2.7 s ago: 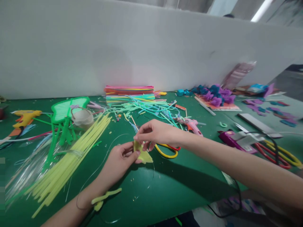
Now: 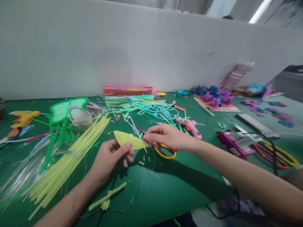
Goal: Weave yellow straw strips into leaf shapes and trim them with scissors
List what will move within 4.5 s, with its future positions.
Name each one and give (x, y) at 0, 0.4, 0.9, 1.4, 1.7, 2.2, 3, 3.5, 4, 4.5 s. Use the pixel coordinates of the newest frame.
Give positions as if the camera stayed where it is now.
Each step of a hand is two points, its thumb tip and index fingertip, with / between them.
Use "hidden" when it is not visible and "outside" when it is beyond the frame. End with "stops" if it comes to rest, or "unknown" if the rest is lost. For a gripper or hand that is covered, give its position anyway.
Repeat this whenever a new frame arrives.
yellow woven leaf on a dark stem: (130, 141) (125, 138) (122, 144) (122, 143) (121, 143) (126, 145) (118, 135) (139, 123) (134, 127) (136, 143)
left hand: (134, 144)/(132, 147) (129, 140)/(126, 145) (133, 145)/(130, 149) (133, 143)/(129, 146) (133, 143)/(130, 147) (128, 141)/(129, 151) (125, 138)/(126, 147) (132, 147)/(138, 136) (118, 132)/(119, 131) (123, 136)/(121, 139)
right hand: (143, 138)/(145, 145) (145, 144)/(145, 149) (141, 146)/(142, 149) (141, 141)/(142, 149) (140, 142)/(143, 149) (141, 146)/(142, 149) (143, 132)/(142, 130) (167, 115)/(143, 125) (162, 122)/(141, 127) (146, 138)/(137, 136)

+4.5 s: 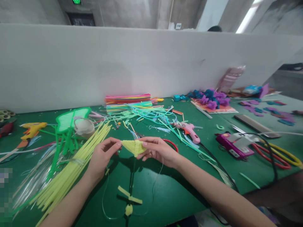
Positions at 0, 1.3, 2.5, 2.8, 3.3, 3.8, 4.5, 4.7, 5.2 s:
yellow woven leaf on a dark stem: (134, 148) (133, 154) (127, 151) stops
long yellow fuzzy strip: hidden hidden hidden hidden (108, 136) (125, 141) (135, 140) (144, 133) (163, 128)
left hand: (123, 142)/(121, 145) (128, 150)/(124, 156) (104, 140)/(103, 136) (104, 141)/(101, 143) (103, 140)/(102, 144) (120, 147)/(123, 143) (123, 150)/(125, 146) (120, 148)/(123, 144) (122, 150)/(125, 147)
right hand: (143, 143)/(135, 141) (138, 151)/(131, 148) (142, 145)/(140, 150) (142, 144)/(141, 147) (142, 144)/(139, 142) (138, 148)/(135, 141) (160, 124)/(156, 127) (171, 120)/(166, 122) (157, 129)/(154, 130)

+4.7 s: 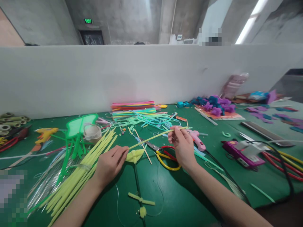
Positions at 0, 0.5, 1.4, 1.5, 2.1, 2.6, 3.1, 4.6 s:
yellow woven leaf on a dark stem: (134, 156) (134, 156) (132, 140) (127, 136) (125, 137) (133, 141) (136, 145) (141, 149)
long yellow fuzzy strip: (150, 139) (168, 135) (195, 134) (195, 134) (170, 135) (176, 135) (167, 137) (165, 138)
left hand: (126, 153)/(129, 149) (129, 156)/(132, 152) (135, 150)/(134, 159) (132, 147)/(132, 155) (129, 147)/(131, 156) (137, 152)/(140, 159) (141, 159)/(146, 161) (137, 161)/(137, 162)
right hand: (175, 127)/(171, 129) (162, 136)/(159, 137) (179, 128)/(173, 128) (180, 127)/(174, 128) (181, 127)/(176, 133) (183, 128)/(174, 135) (164, 133)/(157, 141) (162, 136)/(161, 141)

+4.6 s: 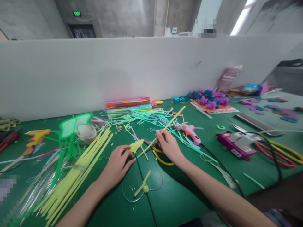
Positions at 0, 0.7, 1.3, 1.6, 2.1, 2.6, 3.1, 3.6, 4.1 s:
long yellow fuzzy strip: (160, 134) (155, 139) (151, 146) (150, 147) (147, 153) (146, 150) (146, 144) (144, 146) (139, 143)
left hand: (133, 159)/(133, 160) (129, 158)/(128, 157) (124, 152)/(125, 154) (120, 149)/(121, 152) (128, 149)/(127, 147) (127, 149)/(128, 151) (127, 149)/(129, 150) (128, 148)/(129, 151) (129, 147)/(130, 149)
right hand: (157, 132)/(156, 137) (151, 141)/(151, 141) (149, 140)/(152, 148) (148, 143)/(152, 152) (146, 147)/(150, 155) (147, 146)/(144, 149) (147, 146)/(142, 146) (145, 147)/(143, 148) (140, 150)/(137, 150)

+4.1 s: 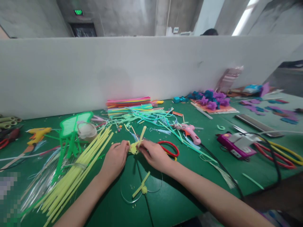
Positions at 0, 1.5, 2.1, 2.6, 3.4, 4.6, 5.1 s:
long yellow fuzzy strip: (140, 143) (136, 135) (128, 137) (119, 146) (118, 159) (117, 151) (115, 159)
left hand: (129, 146)/(130, 148) (132, 146)/(133, 147) (135, 147)/(132, 147) (136, 151)/(130, 150) (135, 152)/(135, 150) (136, 150)/(135, 144) (134, 152)/(134, 153)
right hand: (140, 149)/(137, 149) (138, 147)/(136, 146) (136, 149)/(135, 149) (138, 145)/(138, 146) (141, 140)/(143, 142) (139, 148)/(136, 146) (140, 148)/(141, 148)

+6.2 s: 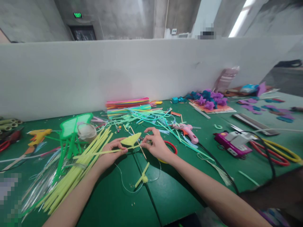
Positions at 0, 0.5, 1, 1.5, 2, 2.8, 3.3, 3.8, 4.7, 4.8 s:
yellow woven leaf on a dark stem: (131, 141) (128, 140) (134, 146) (134, 145) (136, 148) (140, 147) (134, 148) (136, 149) (135, 152) (135, 153)
long yellow fuzzy strip: (108, 152) (105, 145) (111, 150) (109, 149) (113, 151) (127, 158) (124, 159) (124, 161) (126, 162) (127, 161)
left hand: (128, 150)/(123, 152) (125, 145)/(123, 146) (131, 151)/(128, 152) (129, 150)/(129, 140) (125, 145)/(128, 139) (143, 155)/(143, 152) (137, 156)/(135, 153) (140, 155)/(138, 158) (144, 148)/(145, 153) (144, 149)/(143, 155)
right hand: (141, 144)/(142, 146) (139, 149)/(140, 147) (141, 152)/(135, 144) (139, 150)/(136, 137) (141, 154)/(139, 143) (142, 153)/(140, 142) (147, 137)/(147, 147) (146, 142)/(145, 143) stops

